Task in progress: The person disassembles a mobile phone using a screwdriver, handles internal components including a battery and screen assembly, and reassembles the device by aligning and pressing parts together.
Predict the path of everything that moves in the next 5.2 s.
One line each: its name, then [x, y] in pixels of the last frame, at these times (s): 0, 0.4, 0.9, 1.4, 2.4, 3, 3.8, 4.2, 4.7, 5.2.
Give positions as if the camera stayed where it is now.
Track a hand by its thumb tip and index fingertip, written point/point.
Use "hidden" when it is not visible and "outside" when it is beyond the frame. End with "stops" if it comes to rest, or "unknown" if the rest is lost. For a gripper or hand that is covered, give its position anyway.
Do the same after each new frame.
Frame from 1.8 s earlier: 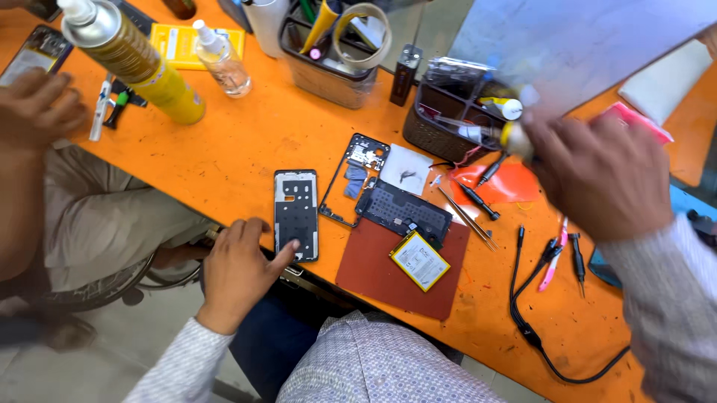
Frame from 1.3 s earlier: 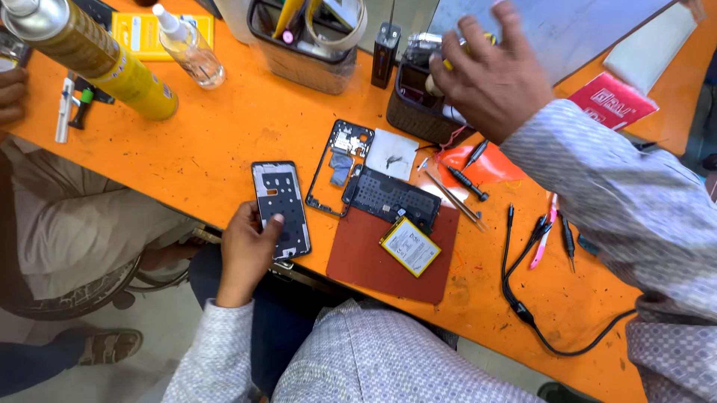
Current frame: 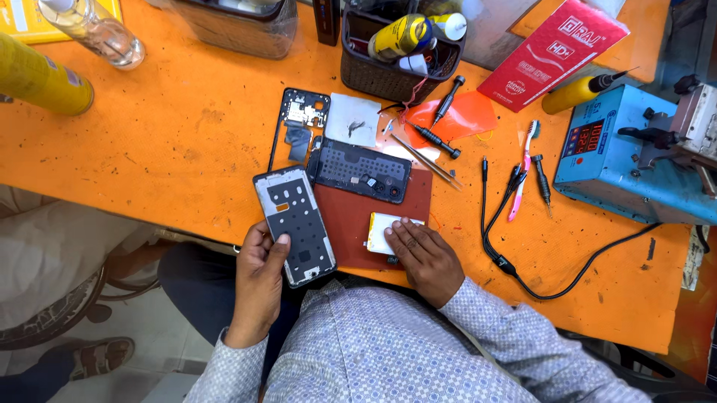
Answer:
phone chassis with black and silver plate: [295, 226] [317, 232] [345, 221] [339, 221] [320, 221] stops
yellow-edged phone battery: [392, 234] [398, 205] [388, 218] stops
red screen package: [551, 55] [551, 55] [554, 63] [363, 218] [148, 129] [168, 135] stops
replacement screen with blue backing and flex cable: hidden hidden hidden hidden [365, 211] [323, 220] [322, 219] [292, 202] [360, 233] [363, 193]
left hand: [285, 238]/[289, 225] [306, 241]/[307, 224] [332, 234]/[313, 209] [356, 248]/[347, 207] [219, 212]/[224, 184] [323, 221]/[350, 221] [347, 235]/[353, 249] [314, 214]/[328, 214] [360, 262]/[355, 242] [331, 223]/[308, 173]
right hand: [403, 253]/[389, 230] [404, 202]/[404, 181] [549, 73]/[564, 65] [415, 205]/[404, 184] [409, 209]/[402, 182] [378, 226]/[381, 202] [366, 234]/[371, 222] [363, 303]/[350, 301] [396, 215]/[385, 166] [435, 207]/[435, 190]

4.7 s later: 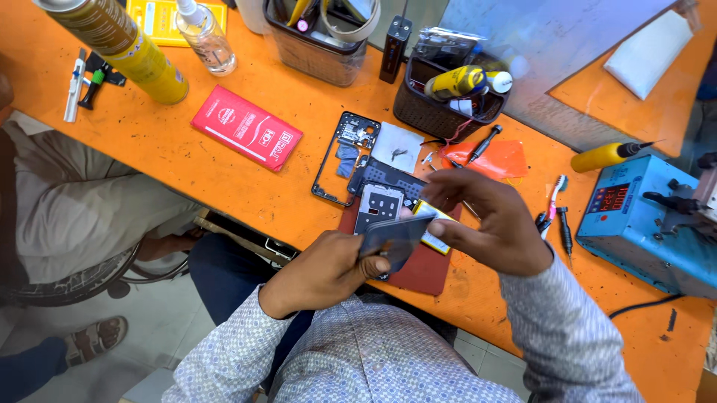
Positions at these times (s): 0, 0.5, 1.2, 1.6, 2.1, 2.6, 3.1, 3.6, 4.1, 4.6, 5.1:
replacement screen with blue backing and flex cable: [394, 238] [405, 204] [373, 272] [372, 305] [373, 308] [373, 304] [372, 308] [371, 301] [385, 309] [384, 316] [383, 317]
left hand: [390, 264]/[386, 248] [370, 225]/[358, 178] [336, 218]/[346, 208] [355, 233]/[361, 223] [364, 237]/[368, 213] [351, 225]/[369, 207] [358, 225]/[377, 221] [351, 227]/[375, 223] [385, 263]/[387, 229] [389, 279]/[402, 264] [387, 283]/[400, 266]
right hand: [432, 228]/[430, 183] [468, 228]/[470, 213] [452, 269]/[447, 249] [374, 235]/[375, 211] [373, 221]/[361, 199] [376, 236]/[366, 223] [375, 261]/[369, 248] [495, 245]/[487, 232] [395, 265]/[390, 221] [409, 284]/[396, 259] [403, 287]/[397, 268]

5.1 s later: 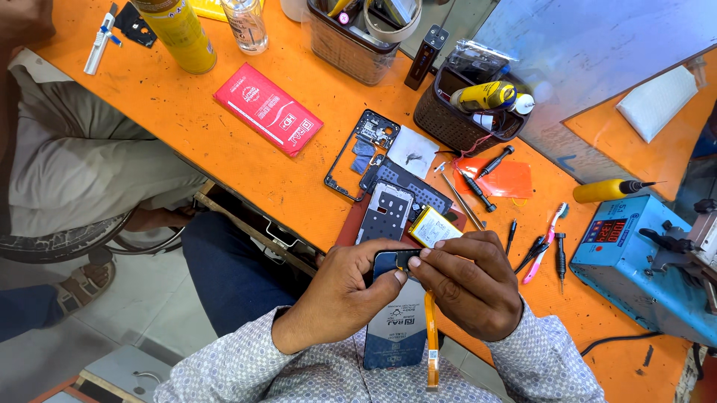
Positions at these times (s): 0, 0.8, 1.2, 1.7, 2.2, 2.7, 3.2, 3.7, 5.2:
replacement screen with blue backing and flex cable: [395, 309] [396, 310] [389, 303] [382, 287] [348, 291] [359, 295] [364, 295] [364, 294] [339, 289]
left hand: [403, 276]/[415, 261] [404, 259]/[400, 264] [391, 259]/[396, 250] [338, 249]/[375, 261] [362, 264]/[377, 254] [370, 258]/[386, 259] [367, 270]/[387, 253] [371, 255]/[393, 252] [344, 262]/[353, 255]
right hand: [418, 281]/[417, 260] [431, 268]/[446, 228] [412, 280]/[420, 234] [423, 266]/[424, 234] [483, 255]/[480, 248] [449, 245]/[446, 237] [405, 264]/[403, 240] [400, 273]/[404, 240] [425, 289]/[421, 273]

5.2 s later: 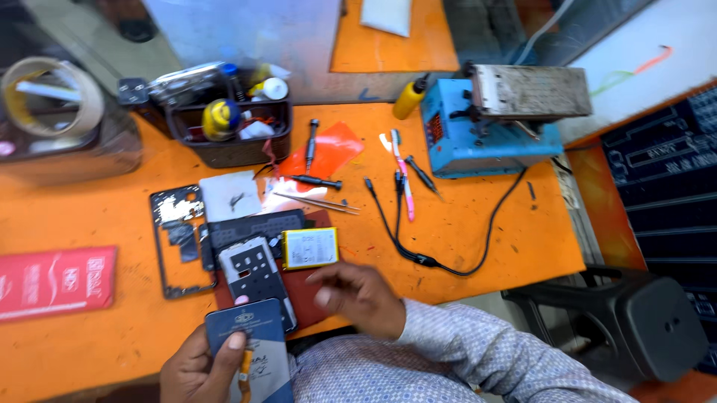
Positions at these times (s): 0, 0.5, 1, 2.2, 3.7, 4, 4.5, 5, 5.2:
replacement screen with blue backing and flex cable: [252, 360] [242, 343] [266, 369] outside outside outside outside stops
small thin metal blade: [531, 190] [531, 190] hidden [281, 332] [278, 335] hidden hidden hidden hidden
left hand: [237, 335]/[245, 316] [228, 326]/[236, 308] [262, 327]/[278, 303] [272, 379]/[281, 365] [271, 379]/[270, 347] [267, 373]/[267, 358] [266, 375]/[264, 361] [275, 368]/[270, 368] [276, 366]/[275, 363]
right hand: [323, 297]/[315, 282] [556, 194]/[557, 189] [534, 184]/[538, 184] [302, 327]/[290, 320] [301, 330]/[289, 324] [302, 346]/[286, 344] [284, 345]/[271, 348] [288, 343]/[284, 344] [293, 344]/[286, 344]

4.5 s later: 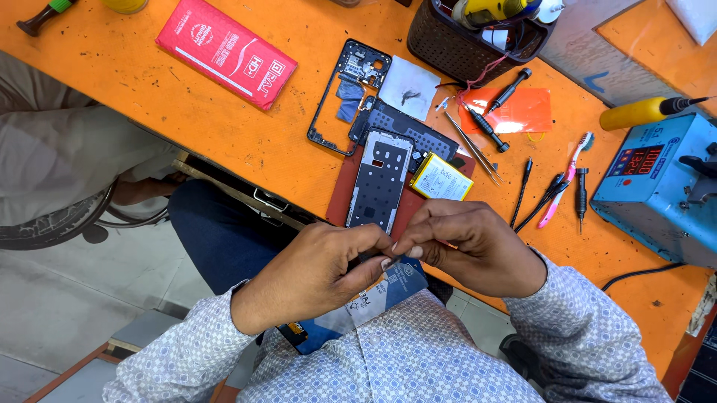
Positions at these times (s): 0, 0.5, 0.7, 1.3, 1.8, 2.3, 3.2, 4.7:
replacement screen with blue backing and flex cable: [354, 300] [353, 302] [352, 300] [348, 293] [346, 286] [342, 288] [355, 272] [489, 189]
left hand: [389, 269]/[391, 256] [393, 269]/[385, 265] [395, 267]/[390, 264] [381, 251]/[380, 250] [377, 249]/[381, 236] [371, 260]/[371, 249] [367, 250]/[379, 221] [361, 238]/[331, 188]
right hand: [409, 256]/[398, 251] [412, 257]/[409, 255] [414, 261]/[410, 257] [439, 288]/[442, 278] [451, 224]/[451, 186] [395, 266]/[384, 244] [520, 186]/[521, 191] [471, 225]/[484, 174]

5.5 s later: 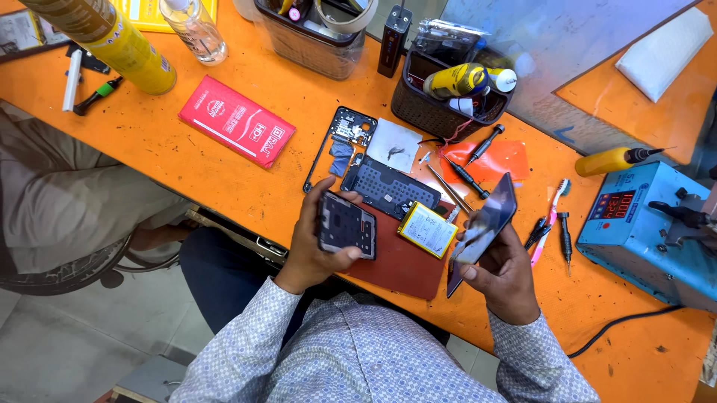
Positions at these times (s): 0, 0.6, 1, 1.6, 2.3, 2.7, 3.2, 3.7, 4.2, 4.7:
phone chassis with black and silver plate: [346, 225] [320, 233] [313, 234] [324, 244] [322, 246] [320, 255] [322, 262] [316, 243] [323, 237] [324, 222]
replacement screen with blue backing and flex cable: [482, 233] [388, 250] [394, 260] [364, 249] [350, 249] [344, 255] [336, 258] [324, 239] [329, 234] hidden
left hand: [363, 248]/[332, 182] [283, 241]/[334, 178] [271, 235]/[328, 178] [305, 236]/[344, 193] [313, 241]/[350, 206] [311, 261]/[354, 206] [280, 261]/[353, 206] [280, 194]/[340, 189] [283, 194]/[338, 196] [245, 209]/[325, 169]
right hand: [462, 269]/[475, 218] [392, 299]/[397, 234] [397, 307]/[399, 240] [362, 295]/[367, 229] [340, 296]/[357, 224] [337, 301]/[357, 230] [343, 341]/[341, 258] [341, 313]/[348, 273] [365, 277]/[358, 257] [382, 257]/[373, 248]

